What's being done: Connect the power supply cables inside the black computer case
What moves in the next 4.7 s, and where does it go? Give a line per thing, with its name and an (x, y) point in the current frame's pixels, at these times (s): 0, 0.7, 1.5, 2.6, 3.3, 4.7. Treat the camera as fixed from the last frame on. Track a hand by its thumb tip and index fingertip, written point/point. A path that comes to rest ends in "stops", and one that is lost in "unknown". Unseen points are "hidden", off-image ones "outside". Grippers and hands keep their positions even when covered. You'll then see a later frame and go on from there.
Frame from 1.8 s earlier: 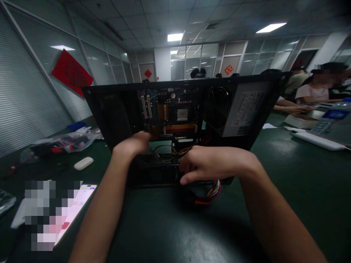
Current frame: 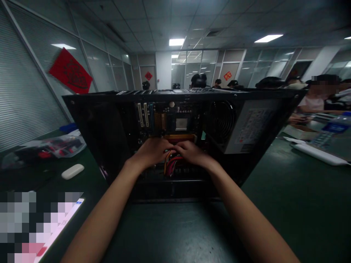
left hand: (173, 153)/(174, 151) (172, 161)/(175, 162) (176, 163)/(176, 168) (174, 159)/(175, 165) (173, 154)/(177, 149) (171, 152)/(172, 152)
right hand: (173, 147)/(174, 156) (174, 150)/(180, 159) (184, 131)/(184, 138) (174, 137)/(182, 138) (179, 150)/(177, 148) (184, 152)/(180, 152)

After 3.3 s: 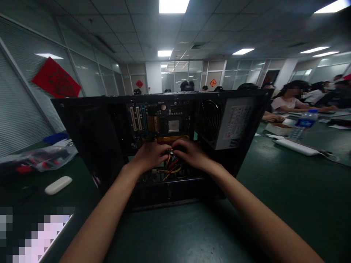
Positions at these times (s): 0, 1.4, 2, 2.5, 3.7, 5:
left hand: (168, 157)/(172, 151) (166, 155)/(168, 155) (167, 153)/(166, 153) (167, 152)/(165, 152) (167, 153)/(167, 152) (168, 152)/(168, 153)

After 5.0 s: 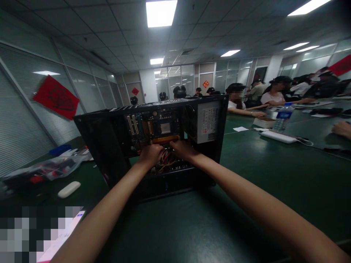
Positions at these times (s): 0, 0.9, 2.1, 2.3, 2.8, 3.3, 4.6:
right hand: (172, 151)/(171, 148) (175, 150)/(173, 150) (175, 146)/(174, 147) (174, 143)/(174, 144) (175, 143)/(176, 144) (177, 139)/(177, 144) (177, 166)/(184, 165)

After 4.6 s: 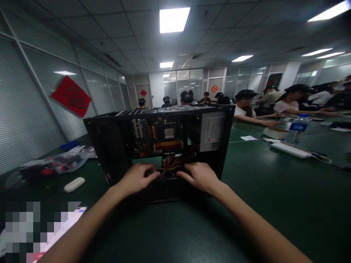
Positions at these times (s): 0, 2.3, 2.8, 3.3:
black computer case: (163, 152) (232, 140) (231, 138) (226, 138)
right hand: (179, 171)/(186, 171) (228, 143)/(225, 145) unknown

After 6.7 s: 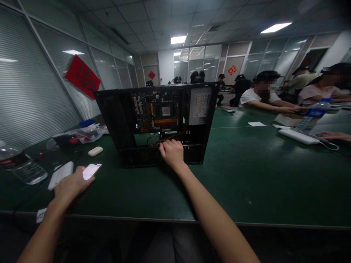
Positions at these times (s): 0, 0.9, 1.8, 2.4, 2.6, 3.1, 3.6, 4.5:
thin power cables with white connectors: (156, 141) (156, 141) (156, 142) (157, 142) (157, 128) (159, 120) (155, 118) (155, 117)
right hand: (161, 144)/(163, 149) (154, 116)/(154, 123) (164, 112)/(162, 109) (166, 141)/(163, 142) (162, 129)/(160, 130) (163, 119)/(162, 121) (161, 119)/(163, 121) (168, 110)/(165, 110)

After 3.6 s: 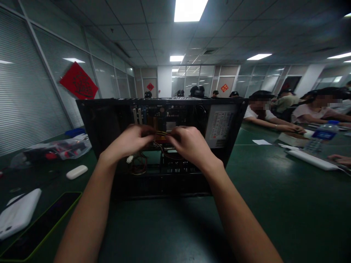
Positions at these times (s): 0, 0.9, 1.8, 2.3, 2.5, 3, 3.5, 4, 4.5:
thin power cables with white connectors: (160, 135) (159, 133) (158, 146) (163, 146) (161, 147) (159, 147) (159, 144) (163, 148) (172, 150)
left hand: (158, 137)/(160, 137) (153, 140)/(153, 143) (158, 128)/(156, 134) (156, 135)/(155, 139) (158, 135)/(156, 140) (152, 126)/(157, 125) (158, 128)/(163, 136) (152, 145)/(157, 138) (142, 137)/(140, 139)
right hand: (168, 137)/(170, 140) (178, 127)/(173, 126) (153, 155)/(152, 151) (164, 142)/(165, 148) (162, 144)/(165, 151) (155, 157)/(159, 161) (149, 150)/(154, 149) (164, 130)/(162, 136) (177, 120)/(173, 129)

